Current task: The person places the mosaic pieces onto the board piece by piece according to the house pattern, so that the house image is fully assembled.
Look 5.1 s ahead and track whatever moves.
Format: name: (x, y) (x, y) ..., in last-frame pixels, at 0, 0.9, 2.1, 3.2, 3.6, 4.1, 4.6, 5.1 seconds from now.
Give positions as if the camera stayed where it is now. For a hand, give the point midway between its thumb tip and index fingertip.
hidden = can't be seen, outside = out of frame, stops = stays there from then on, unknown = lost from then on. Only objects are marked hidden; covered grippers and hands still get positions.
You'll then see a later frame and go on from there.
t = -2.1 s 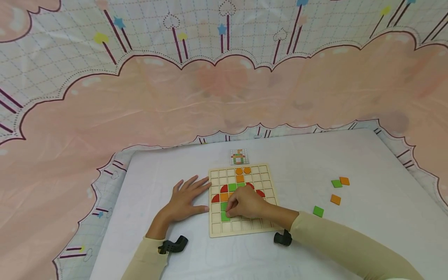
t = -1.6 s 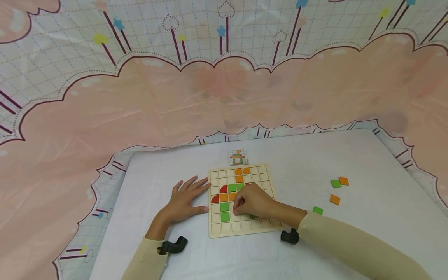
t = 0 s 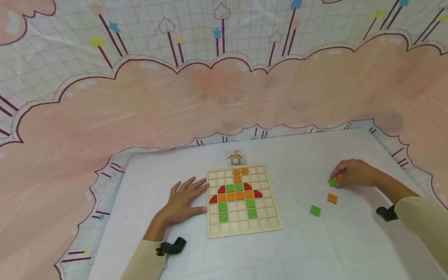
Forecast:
green square tile: (333, 183) (313, 182) (255, 220) (253, 224) stops
right hand: (326, 182) (309, 180) (250, 216) (251, 223) (263, 214) (296, 183) (328, 176) (334, 180)

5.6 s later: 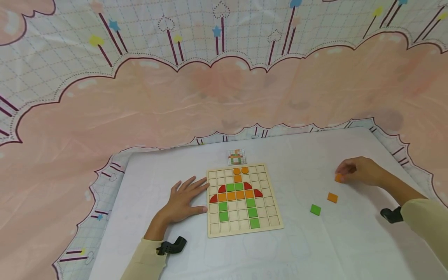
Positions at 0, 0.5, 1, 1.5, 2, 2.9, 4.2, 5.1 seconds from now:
orange square tile: (339, 178) (318, 177) (285, 186) (262, 199) (248, 214) (244, 225) stops
right hand: (332, 177) (312, 176) (280, 185) (256, 197) (243, 211) (239, 224) (285, 201) (324, 196)

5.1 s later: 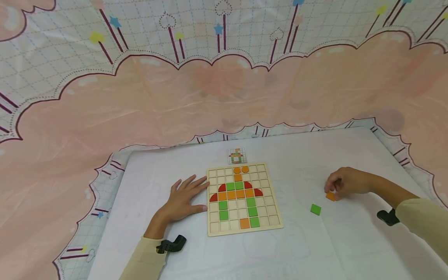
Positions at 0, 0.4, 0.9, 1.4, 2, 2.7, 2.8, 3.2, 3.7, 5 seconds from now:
orange square tile: (331, 196) (326, 190) (305, 187) (273, 193) (242, 211) (235, 224) stops
right hand: (324, 196) (320, 191) (300, 186) (269, 191) (237, 209) (230, 222) (230, 223) (231, 224) (235, 224) (300, 212)

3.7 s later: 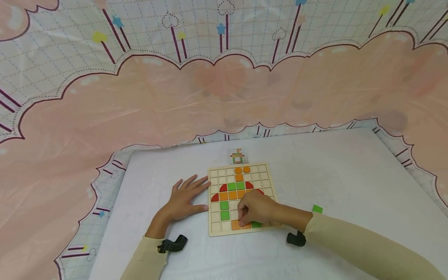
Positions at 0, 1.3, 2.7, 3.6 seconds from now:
green square tile: (317, 209) (317, 209) (269, 202) (227, 220)
right hand: (236, 224) (301, 212) (262, 201) (222, 217)

